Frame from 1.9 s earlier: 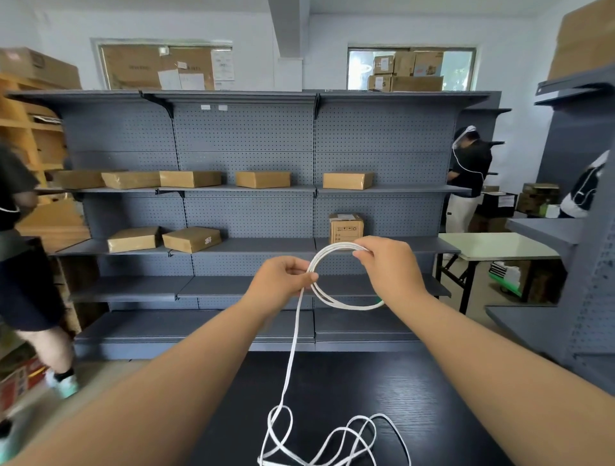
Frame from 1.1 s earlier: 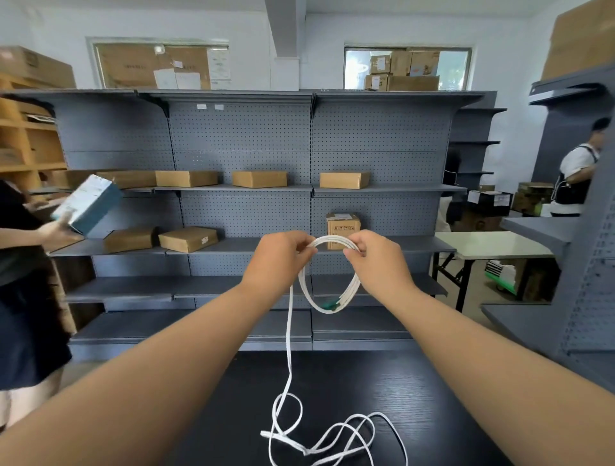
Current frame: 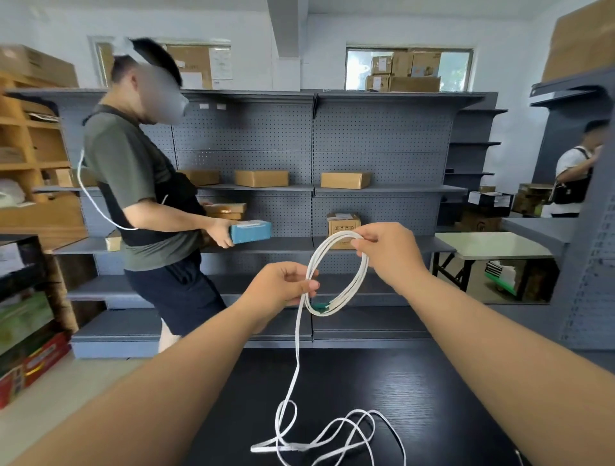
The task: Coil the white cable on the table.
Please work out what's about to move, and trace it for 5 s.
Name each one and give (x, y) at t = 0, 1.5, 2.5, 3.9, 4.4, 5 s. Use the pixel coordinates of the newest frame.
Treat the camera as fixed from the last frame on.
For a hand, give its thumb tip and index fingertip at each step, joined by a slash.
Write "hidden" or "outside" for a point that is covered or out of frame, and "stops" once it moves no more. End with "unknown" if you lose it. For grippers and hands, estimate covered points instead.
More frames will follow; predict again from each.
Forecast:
white cable: (325, 300) (325, 299) (319, 303) (316, 292) (314, 306) (326, 301)
left hand: (317, 285)/(318, 277) (309, 273)/(311, 265) (314, 255)/(314, 251) (308, 253)/(309, 252) (317, 263)/(315, 265) (312, 273)/(310, 285)
right hand: (354, 239)/(348, 242) (350, 248)/(346, 243) (336, 256)/(332, 247) (343, 254)/(347, 236) (333, 254)/(327, 247) (354, 240)/(346, 240)

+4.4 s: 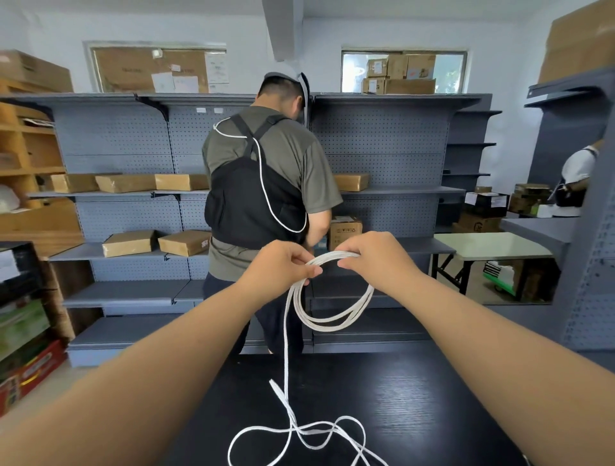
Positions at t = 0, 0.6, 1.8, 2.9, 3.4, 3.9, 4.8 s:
white cable: (319, 312) (332, 306) (272, 300) (268, 304) (274, 295) (286, 292) (336, 294)
left hand: (322, 268)/(320, 270) (317, 279)/(314, 290) (258, 247)/(264, 250) (256, 268)/(264, 255) (259, 247)/(270, 240) (276, 241)/(287, 235) (332, 245)/(331, 238)
right hand: (337, 258)/(331, 252) (360, 244)/(350, 244) (314, 257)/(312, 260) (312, 255)/(309, 251) (311, 257)/(310, 240) (318, 249)/(318, 250) (352, 242)/(346, 236)

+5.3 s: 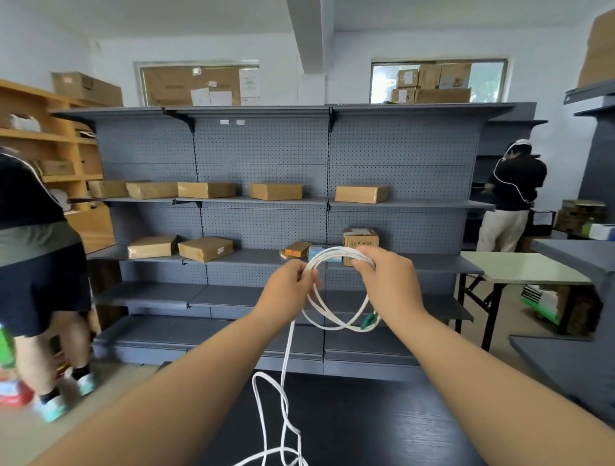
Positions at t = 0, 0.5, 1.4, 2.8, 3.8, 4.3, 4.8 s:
white cable: (327, 312) (325, 317) (244, 307) (215, 318) (289, 310) (288, 307) (277, 307)
left hand: (312, 266)/(317, 277) (324, 257)/(325, 265) (233, 276)/(237, 284) (222, 264)/(225, 277) (277, 282)/(288, 296) (275, 271)/(284, 287) (265, 253)/(258, 279)
right hand: (356, 255)/(351, 245) (353, 265)/(352, 265) (265, 232)/(264, 241) (257, 262)/(262, 248) (314, 242)/(315, 241) (323, 234)/(323, 234) (314, 248)/(312, 252)

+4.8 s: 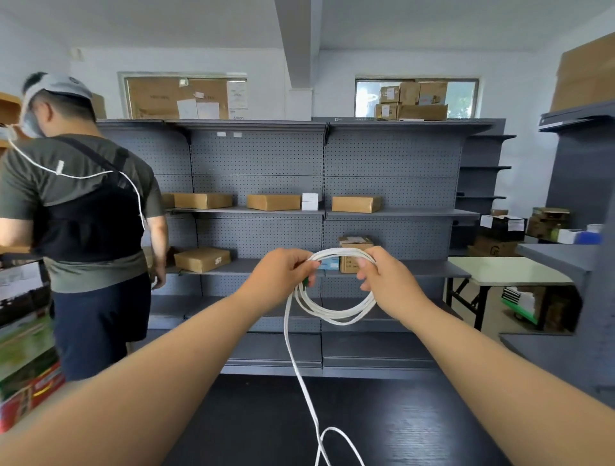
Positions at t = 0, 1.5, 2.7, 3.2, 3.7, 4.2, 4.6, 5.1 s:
white cable: (329, 307) (332, 317) (332, 319) (337, 321) (337, 325) (339, 339) (339, 329) (337, 335)
left hand: (317, 260)/(312, 282) (323, 262)/(322, 277) (332, 264)/(332, 274) (331, 287)/(333, 289) (323, 277)/(325, 285) (335, 285)/(338, 284) (331, 284)/(331, 289) (334, 273)/(332, 278)
right hand: (359, 255)/(354, 258) (345, 266)/(343, 249) (346, 265)/(341, 255) (355, 262)/(352, 262) (362, 274)/(359, 269) (347, 283)/(353, 286) (363, 270)/(356, 273) (349, 275)/(351, 274)

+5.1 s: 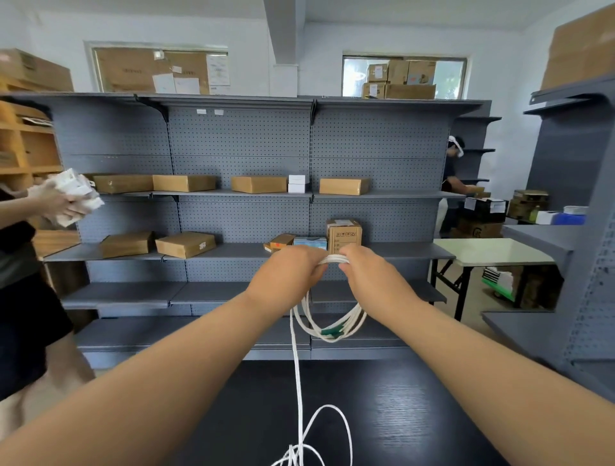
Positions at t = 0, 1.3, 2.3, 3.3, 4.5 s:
white cable: (327, 321) (324, 305) (320, 323) (327, 307) (327, 303)
left hand: (323, 257)/(321, 262) (310, 272)/(316, 274) (322, 270)/(317, 278) (308, 259)/(315, 260) (311, 269)/(315, 272)
right hand: (339, 259)/(340, 258) (358, 247)/(350, 254) (337, 270)/(341, 275) (364, 257)/(355, 259) (363, 249)/(352, 251)

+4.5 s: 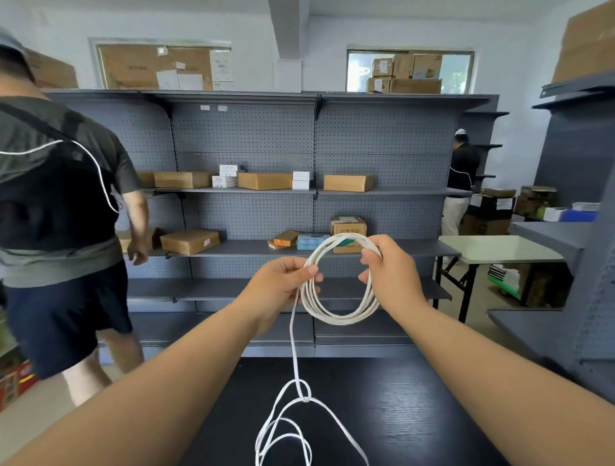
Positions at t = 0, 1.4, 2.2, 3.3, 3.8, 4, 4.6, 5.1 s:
white cable: (332, 302) (270, 325) (224, 307) (242, 290) (247, 315) (244, 320) (243, 282) (258, 299)
left hand: (317, 267)/(321, 271) (266, 268)/(266, 272) (207, 270)/(203, 290) (219, 247)/(228, 257) (248, 261)/(243, 274) (247, 273)/(244, 278) (235, 228)/(235, 239) (256, 234)/(257, 250)
right hand: (369, 247)/(359, 249) (284, 268)/(282, 276) (248, 239)/(241, 243) (284, 247)/(275, 246) (259, 264)/(261, 250) (260, 264)/(264, 261) (271, 219)/(274, 218) (280, 235)/(281, 233)

